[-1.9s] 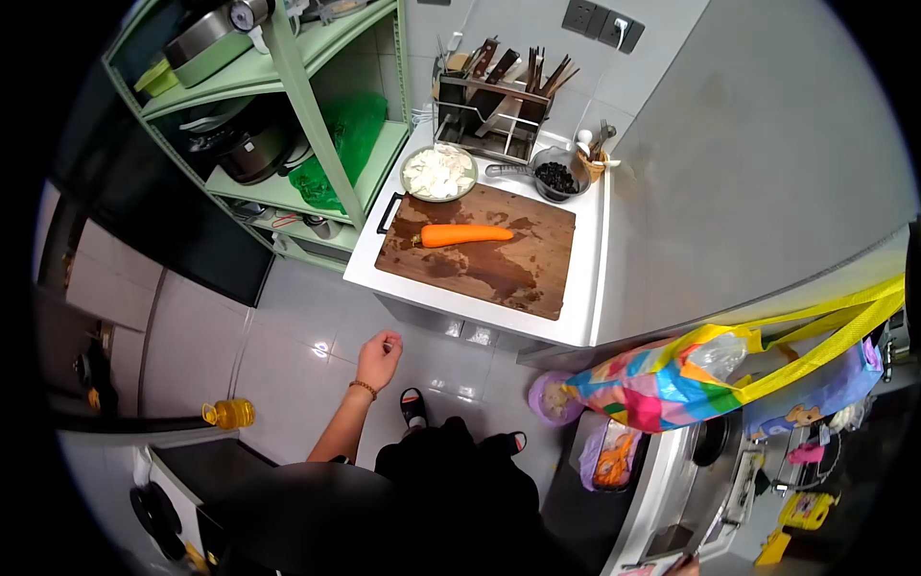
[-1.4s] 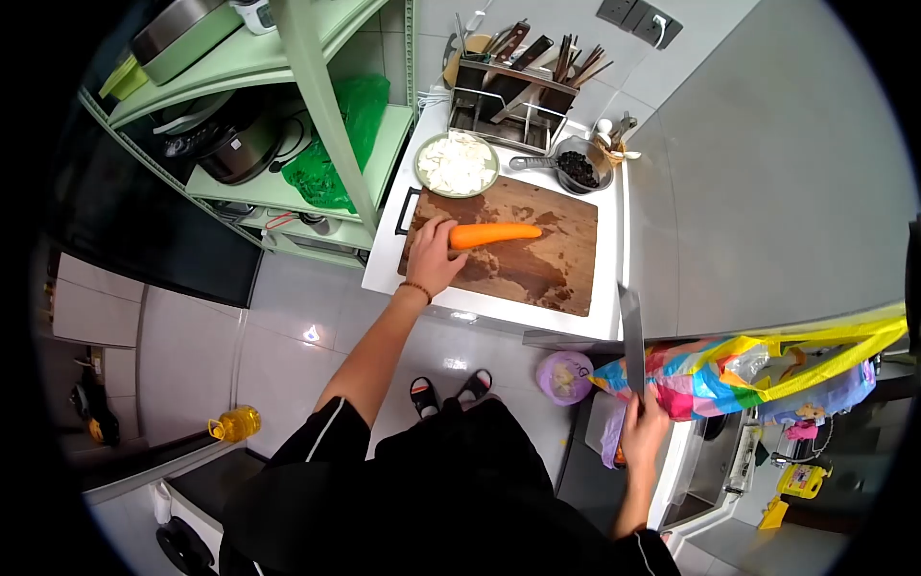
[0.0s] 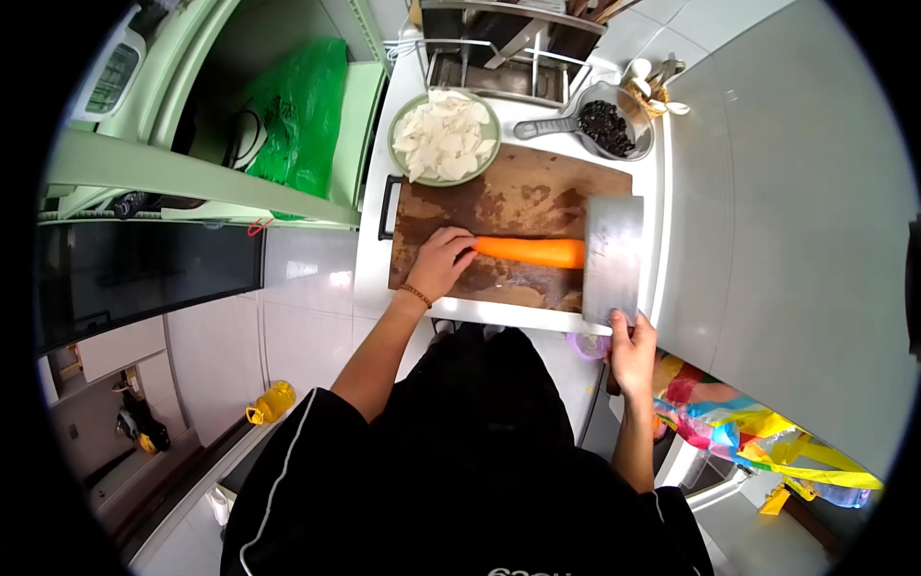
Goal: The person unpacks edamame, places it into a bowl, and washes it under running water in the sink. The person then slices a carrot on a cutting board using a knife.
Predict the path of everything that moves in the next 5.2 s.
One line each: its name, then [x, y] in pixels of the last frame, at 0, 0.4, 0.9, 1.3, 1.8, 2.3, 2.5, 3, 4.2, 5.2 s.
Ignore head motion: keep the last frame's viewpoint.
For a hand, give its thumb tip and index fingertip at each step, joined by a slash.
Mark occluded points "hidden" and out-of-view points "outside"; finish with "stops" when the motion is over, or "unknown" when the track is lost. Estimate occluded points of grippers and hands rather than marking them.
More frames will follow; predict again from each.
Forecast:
steel cleaver: [613, 262] [521, 268] [511, 280] [509, 280] [502, 273] [485, 260] [483, 257] [486, 265] [620, 341] [523, 277]
left hand: [475, 254]/[474, 242] [471, 260]/[469, 255] [469, 256]/[468, 251] [467, 253]/[466, 248] [468, 251]/[468, 247] [465, 249]/[465, 245] [463, 251]/[463, 245] [437, 246]/[425, 232] [636, 443]/[629, 440] [475, 260]/[477, 249]
right hand: [615, 311]/[611, 320] [528, 312]/[527, 321] [514, 325]/[512, 331] [512, 324]/[509, 331] [505, 319]/[507, 322] [490, 304]/[496, 307] [484, 303]/[490, 305] [491, 315]/[496, 321] [608, 407]/[618, 394] [523, 324]/[523, 331]

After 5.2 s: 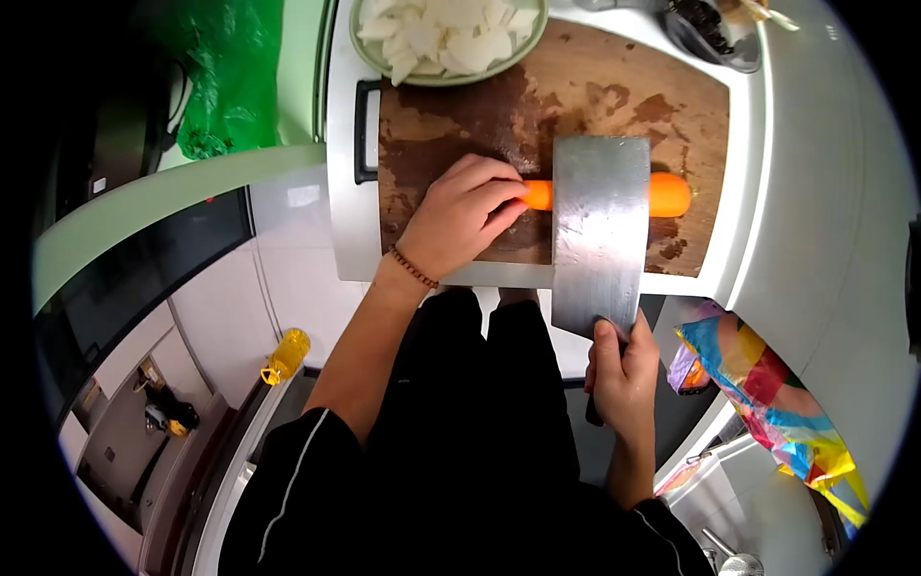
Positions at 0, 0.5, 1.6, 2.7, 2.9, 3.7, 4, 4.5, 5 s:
large peeled carrot: [597, 194] [583, 195] [583, 195] [576, 196] [587, 196] [603, 192] [637, 188] stops
steel cleaver: [599, 238] [610, 257] [602, 266] [632, 232] [639, 255] [630, 268] [621, 263] [578, 221] [681, 253]
long diagonal-cut carrot chunk: hidden hidden hidden hidden hidden hidden [562, 195] [551, 191] [539, 163]
left hand: [518, 206]/[520, 190] [512, 205]/[513, 198] [514, 212]/[516, 202] [484, 182]/[476, 153] [545, 223]/[550, 200] [541, 212]/[549, 190] [541, 210]/[548, 189] [539, 210]/[544, 157] [536, 184]/[532, 154]
right hand: [601, 321]/[597, 324] [597, 343]/[594, 345] [587, 354]/[589, 357] [613, 324]/[611, 323] [628, 341]/[625, 348] [611, 356]/[611, 358] [606, 351]/[609, 351] [571, 298]/[579, 301] [666, 330]/[662, 336]

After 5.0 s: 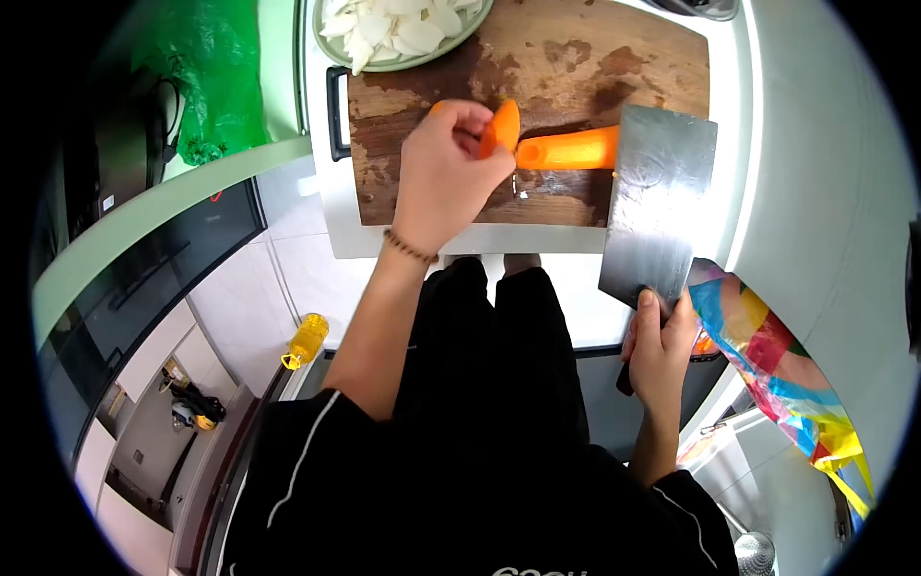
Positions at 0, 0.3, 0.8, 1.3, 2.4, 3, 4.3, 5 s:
large peeled carrot: [593, 148] [593, 148] [592, 159] [598, 157] [609, 153] [626, 126] [683, 96] [669, 35]
steel cleaver: [658, 209] [678, 217] [640, 214] [622, 223] [612, 221] [588, 192] [725, 225] [695, 207]
long diagonal-cut carrot chunk: [501, 130] [528, 68] [507, 73] stops
thick diagonal-cut carrot chunk: hidden hidden hidden hidden hidden [546, 158] [529, 151] [541, 148]
left hand: [497, 150]/[491, 122] [517, 92]/[516, 80] [545, 188]/[546, 161] [538, 185]/[540, 164] [537, 183]/[538, 159] [539, 176]/[535, 149] [682, 129]/[681, 79] [546, 167]/[536, 124]
right hand: [646, 291]/[644, 297] [667, 297]/[666, 290] [648, 297]/[649, 296] [634, 304]/[641, 305] [627, 304]/[635, 303] [600, 269]/[613, 269] [710, 289]/[709, 292] [698, 276]/[697, 282]

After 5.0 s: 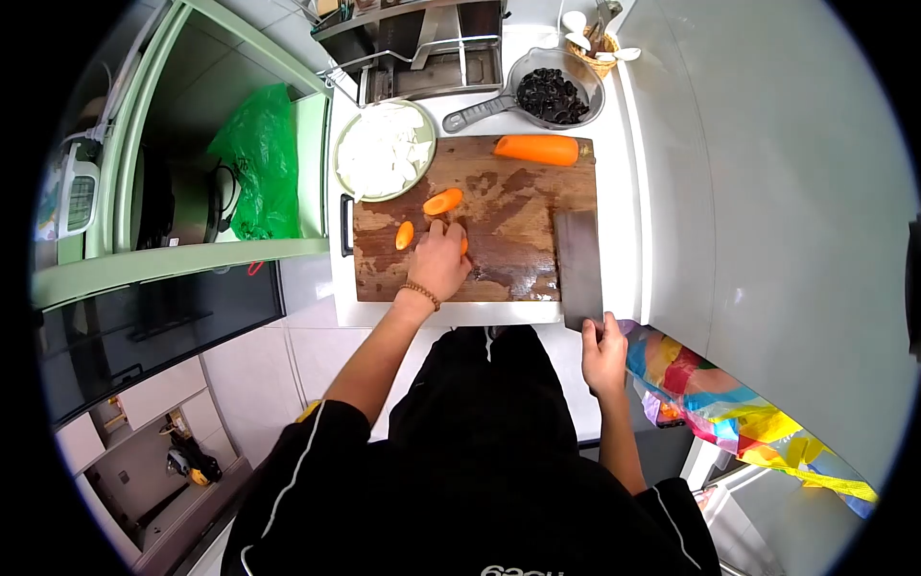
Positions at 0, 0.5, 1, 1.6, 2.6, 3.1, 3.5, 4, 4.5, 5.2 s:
steel cleaver: [578, 271] [525, 252] [513, 257] [513, 258] [514, 257] [503, 249] [513, 249] [495, 237] [510, 268] [511, 252]
thick diagonal-cut carrot chunk: [459, 246] [479, 258] [491, 249] stops
left hand: [467, 259]/[459, 232] [493, 270]/[484, 243] [485, 274]/[489, 265] [486, 272]/[486, 266] [485, 267]/[489, 260] stops
right hand: [588, 321]/[594, 328] [543, 306]/[552, 308] [527, 316]/[532, 316] [527, 319]/[531, 318] [534, 320]/[539, 320] [524, 313]/[528, 310] [534, 311]/[540, 312] [514, 301]/[519, 297] [530, 330]/[534, 330] [529, 313]/[534, 314]

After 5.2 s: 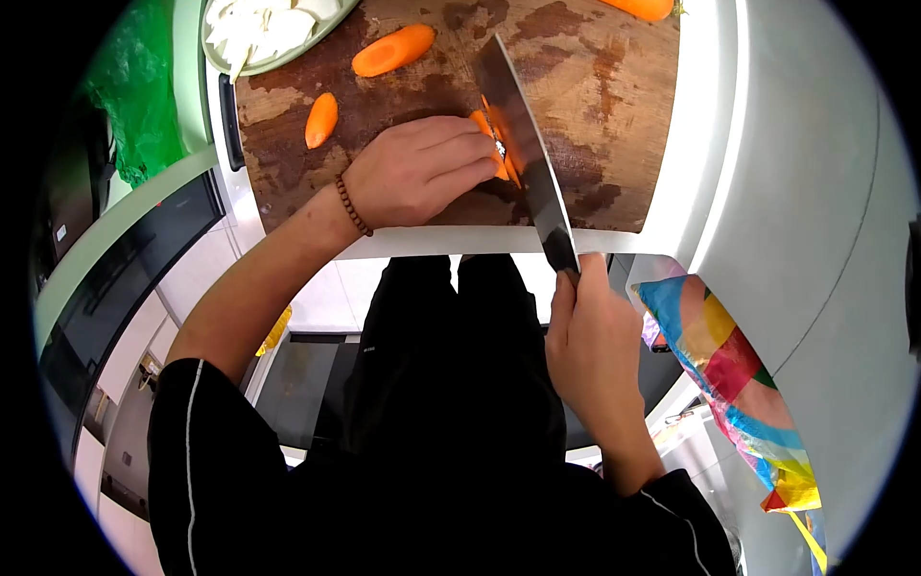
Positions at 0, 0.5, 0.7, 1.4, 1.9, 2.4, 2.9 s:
steel cleaver: [531, 156] [500, 134] [513, 130] [498, 119] [512, 177] [507, 148] [480, 114]
left hand: [468, 181]/[489, 162] [470, 177]/[488, 159] [470, 175]/[485, 157] [460, 179]/[485, 159] stops
right hand: [559, 280]/[569, 284] [526, 253]/[535, 253] [540, 252]/[551, 253] [526, 233]/[540, 238] [544, 303]/[554, 308] [540, 269]/[549, 271] [514, 237]/[523, 234]

